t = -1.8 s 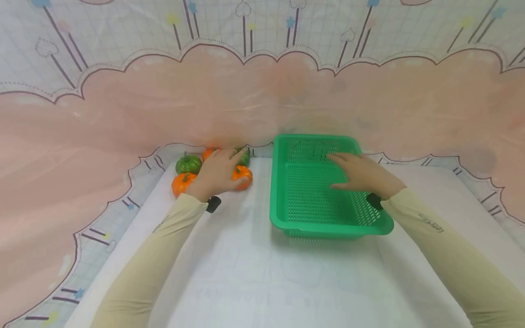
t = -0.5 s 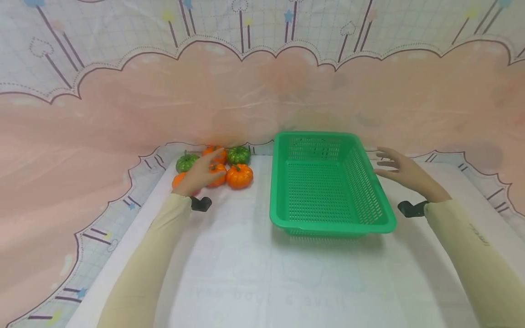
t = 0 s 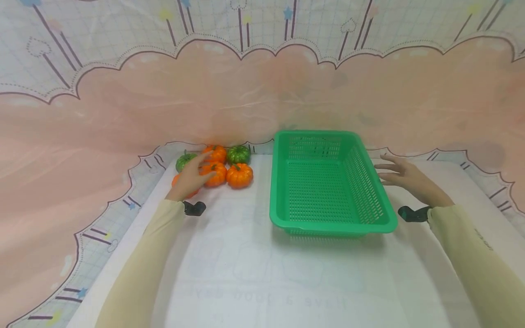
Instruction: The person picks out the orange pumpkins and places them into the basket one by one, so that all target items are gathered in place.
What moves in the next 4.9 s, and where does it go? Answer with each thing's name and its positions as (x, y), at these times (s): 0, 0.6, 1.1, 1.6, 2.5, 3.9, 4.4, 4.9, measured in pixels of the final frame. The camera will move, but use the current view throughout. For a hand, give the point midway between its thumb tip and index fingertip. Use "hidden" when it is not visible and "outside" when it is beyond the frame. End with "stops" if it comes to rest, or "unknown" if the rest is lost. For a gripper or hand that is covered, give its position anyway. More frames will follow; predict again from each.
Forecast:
left hand: (209, 163) (192, 168) (185, 169) (181, 170) (177, 177) unknown
right hand: (374, 165) (369, 175) (371, 177) (371, 179) (371, 180) stops

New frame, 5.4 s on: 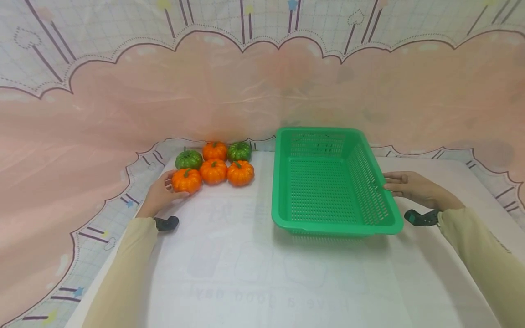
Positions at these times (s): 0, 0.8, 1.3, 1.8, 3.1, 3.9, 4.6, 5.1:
small orange pumpkin: (186, 181) (185, 177) (195, 171) (214, 164) (272, 136) (302, 128) (320, 135) (331, 141)
left hand: (179, 181) (177, 177) (188, 171) (207, 164) (267, 135) (295, 128) (313, 134) (322, 139)

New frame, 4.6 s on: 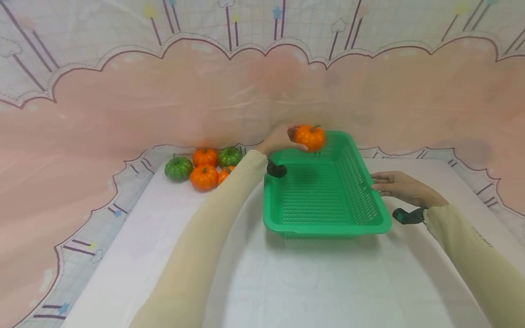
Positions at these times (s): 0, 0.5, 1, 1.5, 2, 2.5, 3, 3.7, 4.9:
small orange pumpkin: (309, 138) (320, 144) (327, 150) (328, 153) (327, 158) (327, 164) stops
left hand: (302, 138) (311, 143) (318, 148) (319, 150) (319, 155) (320, 162) (317, 162) stops

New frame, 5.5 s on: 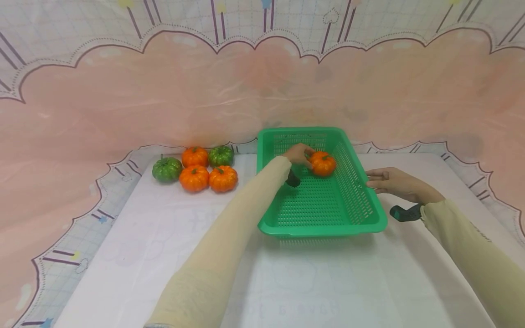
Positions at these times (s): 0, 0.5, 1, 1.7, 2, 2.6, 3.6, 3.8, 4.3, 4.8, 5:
left hand: (309, 160) (311, 156) (312, 147) (313, 138) (312, 136) (302, 131) (284, 138) (277, 139) (252, 138) (231, 144) (226, 148)

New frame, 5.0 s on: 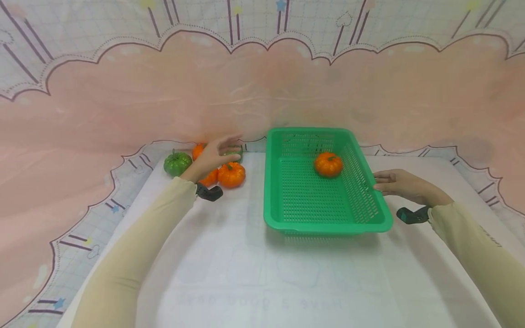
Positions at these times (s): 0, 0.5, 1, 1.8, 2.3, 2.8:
left hand: (236, 145) (224, 154) (221, 160) (224, 161) (227, 165) (230, 166)

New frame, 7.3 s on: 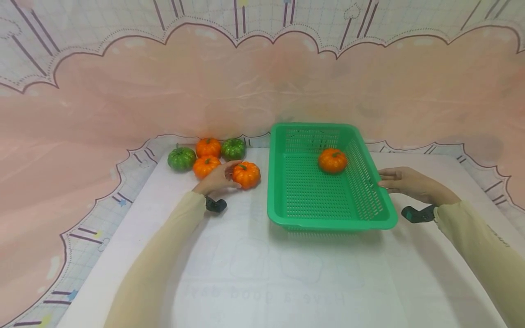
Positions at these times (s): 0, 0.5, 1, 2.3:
small orange pumpkin: hidden hidden (244, 174) (239, 156)

